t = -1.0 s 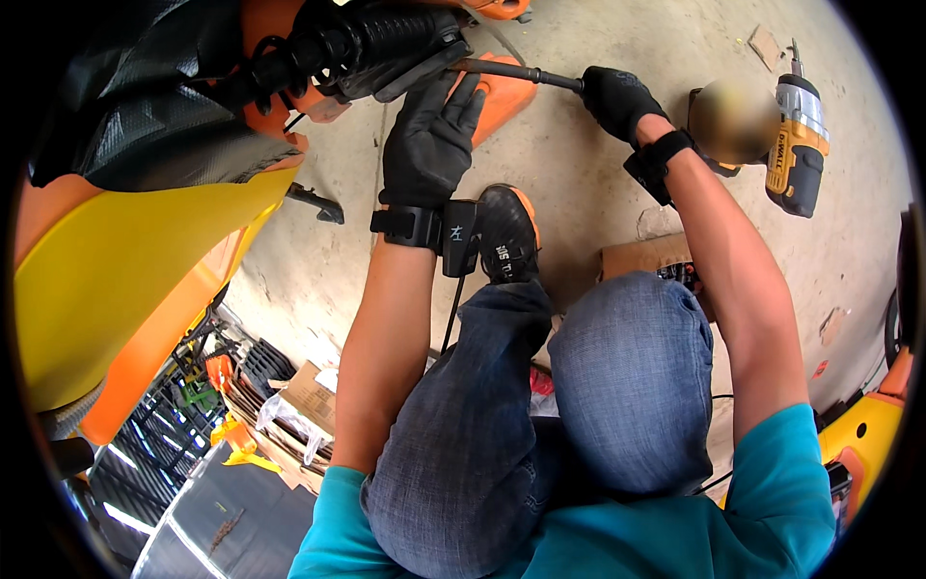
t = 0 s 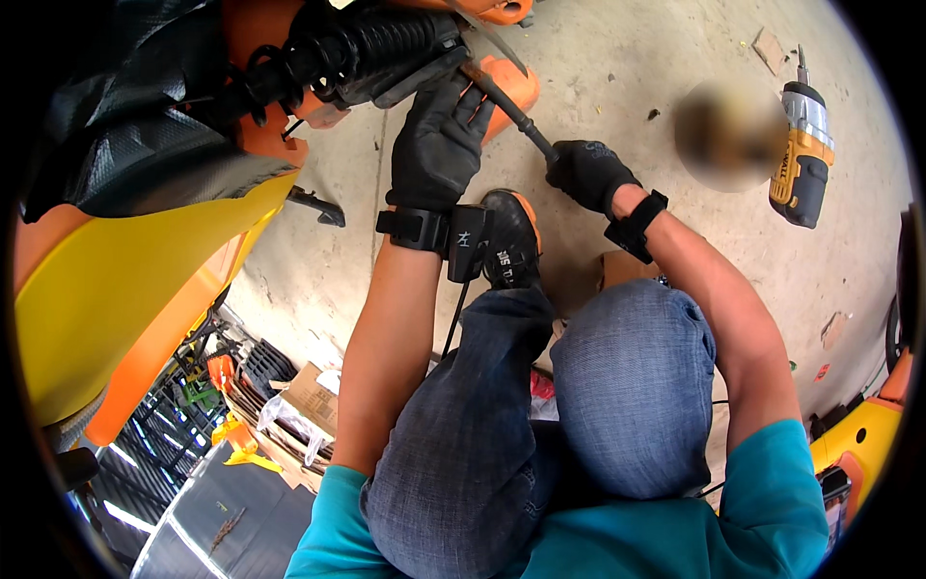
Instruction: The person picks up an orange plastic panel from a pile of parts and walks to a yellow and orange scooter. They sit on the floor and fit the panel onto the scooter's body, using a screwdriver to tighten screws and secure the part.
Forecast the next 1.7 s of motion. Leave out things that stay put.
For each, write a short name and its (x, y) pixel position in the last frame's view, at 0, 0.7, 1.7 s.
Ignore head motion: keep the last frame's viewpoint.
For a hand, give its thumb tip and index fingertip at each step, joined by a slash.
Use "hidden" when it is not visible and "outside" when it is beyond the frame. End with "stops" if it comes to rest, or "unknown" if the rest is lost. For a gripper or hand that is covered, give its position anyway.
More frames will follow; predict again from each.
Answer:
long black ratchet wrench: (522, 122) (522, 114) (595, 97)
left hand: (444, 91)/(455, 60) (445, 94)/(463, 67) (457, 463)/(461, 463)
right hand: (553, 172)/(557, 169) (555, 173)/(562, 176) (622, 166)/(615, 145)

